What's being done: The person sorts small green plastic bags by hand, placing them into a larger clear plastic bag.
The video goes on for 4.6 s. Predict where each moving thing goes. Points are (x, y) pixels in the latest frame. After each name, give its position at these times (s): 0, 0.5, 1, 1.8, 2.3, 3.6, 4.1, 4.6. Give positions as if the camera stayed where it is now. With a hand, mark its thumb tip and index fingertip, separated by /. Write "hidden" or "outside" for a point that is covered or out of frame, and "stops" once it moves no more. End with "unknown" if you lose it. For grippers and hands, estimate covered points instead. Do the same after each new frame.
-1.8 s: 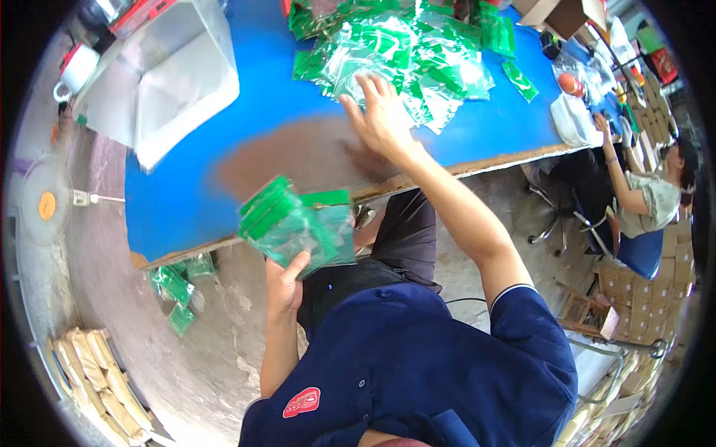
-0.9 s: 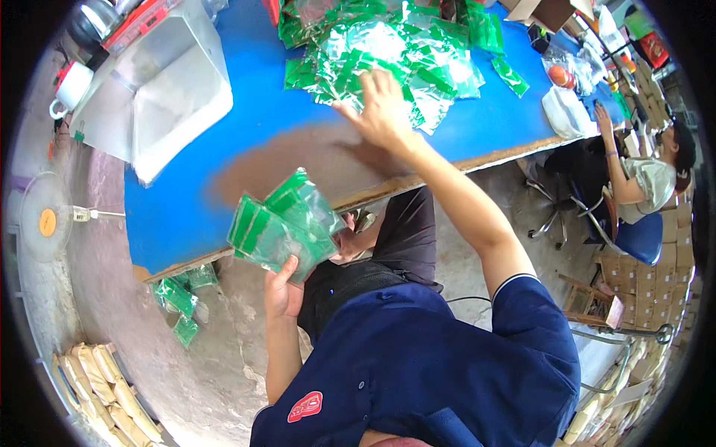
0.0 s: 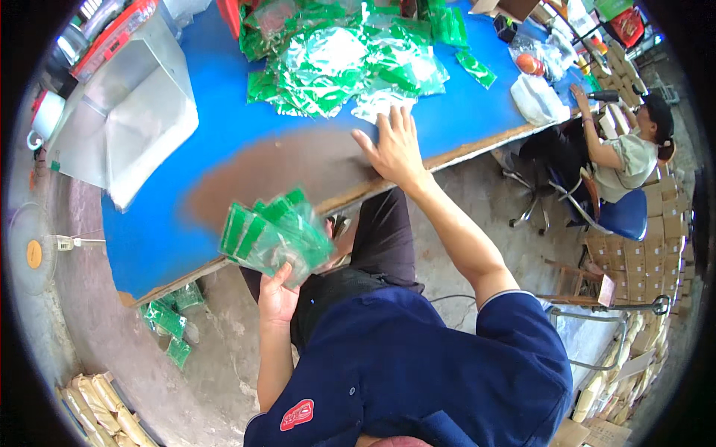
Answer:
stack of small green plastic bags: (277, 237) (278, 241) (247, 255) (259, 280) (243, 256) (243, 254) (251, 267) (234, 260)
left hand: (288, 265)/(282, 243) (290, 266)/(286, 244) (266, 278)/(258, 256) (272, 309)/(249, 275) (255, 285)/(251, 266) (277, 271)/(258, 252) (280, 296)/(261, 269) (249, 286)/(244, 264)
right hand: (353, 142)/(368, 123) (309, 65)/(326, 31) (289, 165)/(295, 127) (293, 225)/(289, 221) (271, 235)/(255, 221) (280, 265)/(278, 238) (262, 183)/(259, 143) (280, 214)/(282, 172)

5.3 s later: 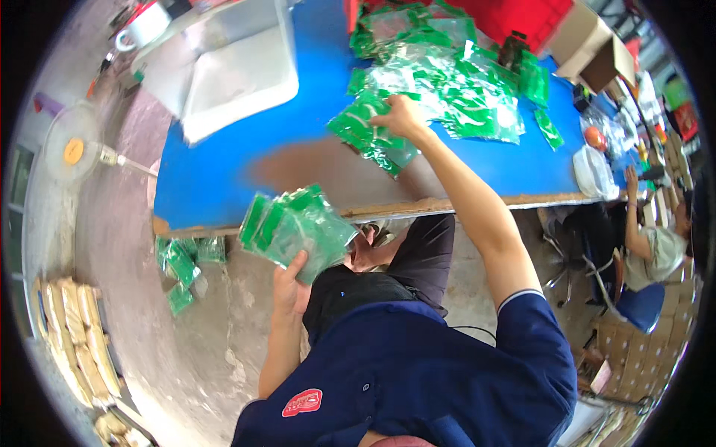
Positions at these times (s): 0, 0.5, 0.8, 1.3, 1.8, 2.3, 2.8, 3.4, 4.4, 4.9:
stack of small green plastic bags: (296, 232) (298, 230) (305, 226) (296, 232) (315, 228) (299, 236) (295, 238) (312, 223) (298, 227) (326, 158)
small green plastic bag: hidden hidden hidden (395, 143) (395, 143) (349, 190) hidden hidden hidden hidden
left hand: (300, 250)/(299, 234) (308, 255)/(307, 236) (309, 256)/(309, 234) (288, 265)/(304, 244) (323, 257)/(326, 232) (287, 272)/(302, 246) (292, 268)/(298, 243) (313, 257)/(312, 235) (302, 256)/(297, 230) (332, 185)/(305, 133)
right hand: (374, 111)/(387, 102) (362, 173)/(366, 140) (358, 199)/(357, 176) (345, 203)/(348, 208) (359, 213)/(354, 196) (365, 202)/(367, 188) (368, 134)/(381, 106) (393, 140)/(402, 121) (337, 189)/(353, 153) (337, 193)/(352, 127)

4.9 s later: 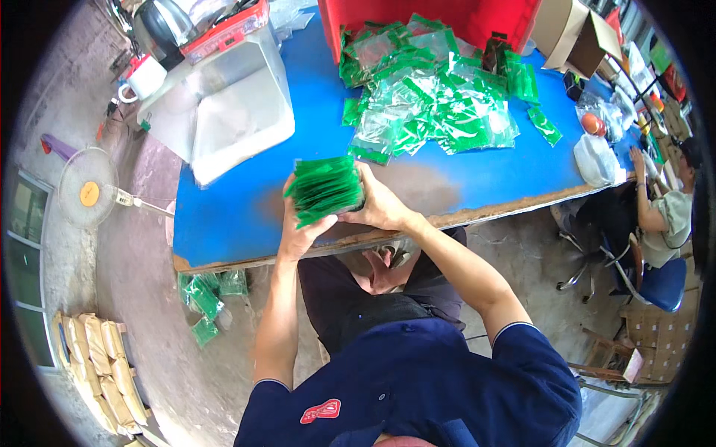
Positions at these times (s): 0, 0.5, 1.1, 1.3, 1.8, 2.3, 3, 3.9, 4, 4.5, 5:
stack of small green plastic bags: (326, 190) (320, 178) (338, 191) (336, 195) (331, 189) (320, 201) (352, 213) (421, 173) (423, 171) (385, 202) (377, 182)
large clear plastic bag: hidden hidden hidden hidden hidden hidden hidden (245, 133) (249, 153) (281, 185) (377, 173)
left hand: (334, 214)/(303, 169) (335, 208)/(286, 170) (342, 224)/(290, 171) (339, 224)/(290, 173) (337, 222)/(311, 178) (337, 220)/(310, 175) (296, 185)/(303, 164) (239, 147)/(234, 156) (250, 163)/(242, 171) (293, 190)/(291, 194) (414, 244)/(411, 239)
right hand: (340, 221)/(346, 157) (329, 202)/(338, 160) (350, 207)/(356, 162) (348, 212)/(349, 170) (349, 211)/(352, 165) (332, 222)/(300, 169) (351, 215)/(345, 181) (444, 163)/(426, 156) (445, 162)/(428, 154) (383, 188)/(381, 176) (369, 178)/(367, 162)

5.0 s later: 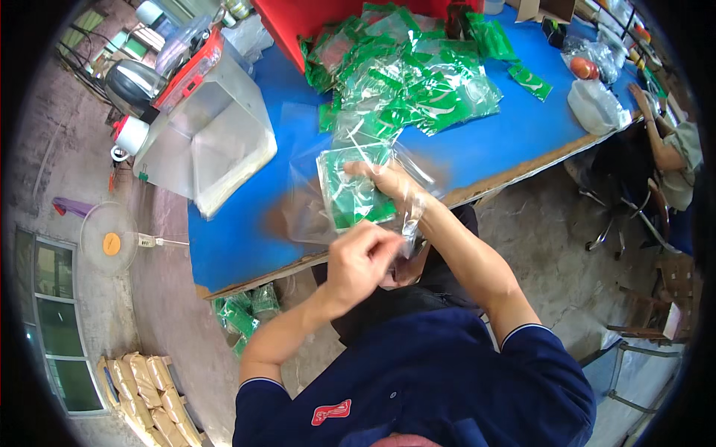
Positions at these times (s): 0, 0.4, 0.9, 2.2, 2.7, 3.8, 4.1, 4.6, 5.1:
stack of small green plastic bags: (358, 184) (349, 214) (361, 214) (298, 221) (294, 221) (249, 212) (269, 216) (259, 218) (287, 217)
large clear plastic bag: (347, 179) (350, 208) (383, 228) (320, 241) (315, 242) (240, 199) (252, 196) (258, 228) (306, 232)
left hand: (399, 241)/(394, 237) (370, 150)/(367, 147) (315, 202)/(283, 179) (255, 228)/(266, 227) (278, 224)/(275, 206) (189, 249)/(193, 240) (186, 229)/(197, 222) (178, 263)/(186, 253) (295, 216)/(265, 201)
right hand: (347, 183)/(345, 168) (332, 198)/(333, 176) (344, 201)/(340, 198) (299, 224)/(304, 230) (308, 248)/(313, 227) (279, 130)/(283, 128) (279, 131)/(287, 130) (325, 179)/(321, 178) (356, 131)/(360, 90)

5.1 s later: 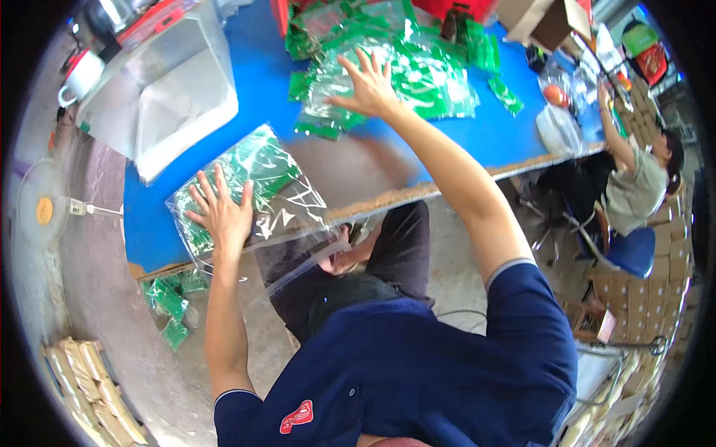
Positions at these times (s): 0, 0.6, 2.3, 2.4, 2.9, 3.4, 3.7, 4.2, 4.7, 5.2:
stack of small green plastic bags: (237, 188) (171, 208) stops
large clear plastic bag: (255, 207) (180, 230) stops
stack of small green plastic bags: hidden hidden (287, 235) (278, 238) (264, 246) (279, 250) (281, 236) (283, 236) (284, 235) (280, 252)
small green plastic bag: hidden hidden (311, 161) (311, 161) (289, 193) hidden hidden hidden hidden hidden
small green plastic bag: hidden hidden hidden hidden hidden hidden hidden hidden (336, 131) (320, 217)
left hand: (246, 188)/(215, 167) (274, 248)/(273, 253) (299, 248)/(296, 236) (290, 252)/(286, 239) (275, 262)/(268, 245) (291, 270)/(290, 244) (287, 262)/(278, 242) (288, 262)/(286, 241) (297, 260)/(290, 240) (292, 278)/(297, 249)
right hand: (329, 105)/(342, 65) (327, 166)/(326, 138) (325, 228)/(313, 206) (325, 187)/(326, 158) (296, 224)/(302, 210) (347, 215)/(342, 200) (323, 202)/(333, 180) (317, 164)/(322, 167) (327, 175)/(333, 155) (347, 230)/(334, 210)

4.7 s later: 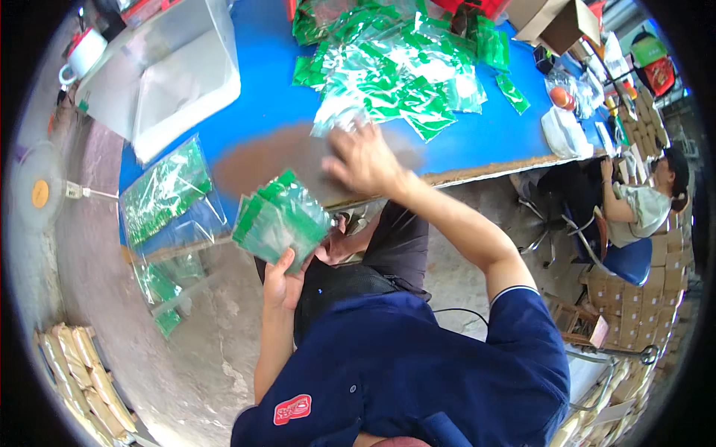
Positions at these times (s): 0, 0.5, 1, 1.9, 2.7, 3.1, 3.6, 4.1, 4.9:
stack of small green plastic bags: (281, 221) (276, 239) (295, 235) (275, 229) (278, 230) (277, 233) (272, 221) (259, 262) (298, 225)
small green plastic bag: (426, 111) (426, 111) (344, 177) hidden hidden hidden hidden hidden hidden
small green plastic bag: (341, 117) (319, 205) hidden hidden hidden hidden hidden hidden hidden
small green plastic bag: hidden hidden hidden hidden (311, 108) (312, 161) (279, 190) hidden hidden
small green plastic bag: hidden hidden hidden hidden (313, 78) (313, 78) (313, 78) (292, 201) hidden
left hand: (293, 248)/(287, 227) (287, 266)/(294, 236) (296, 260)/(305, 230) (279, 251)/(280, 225) (284, 259)/(281, 233) (279, 256)/(277, 233) (275, 258)/(281, 226) (265, 297)/(248, 257) (293, 273)/(293, 239)
right hand: (329, 162)/(336, 142) (347, 220)/(334, 198) (365, 211)/(362, 173) (316, 146)/(321, 106) (320, 164)/(309, 147) (327, 192)/(316, 172) (303, 186)/(302, 195) (312, 232)/(296, 202) (357, 136)/(346, 127)

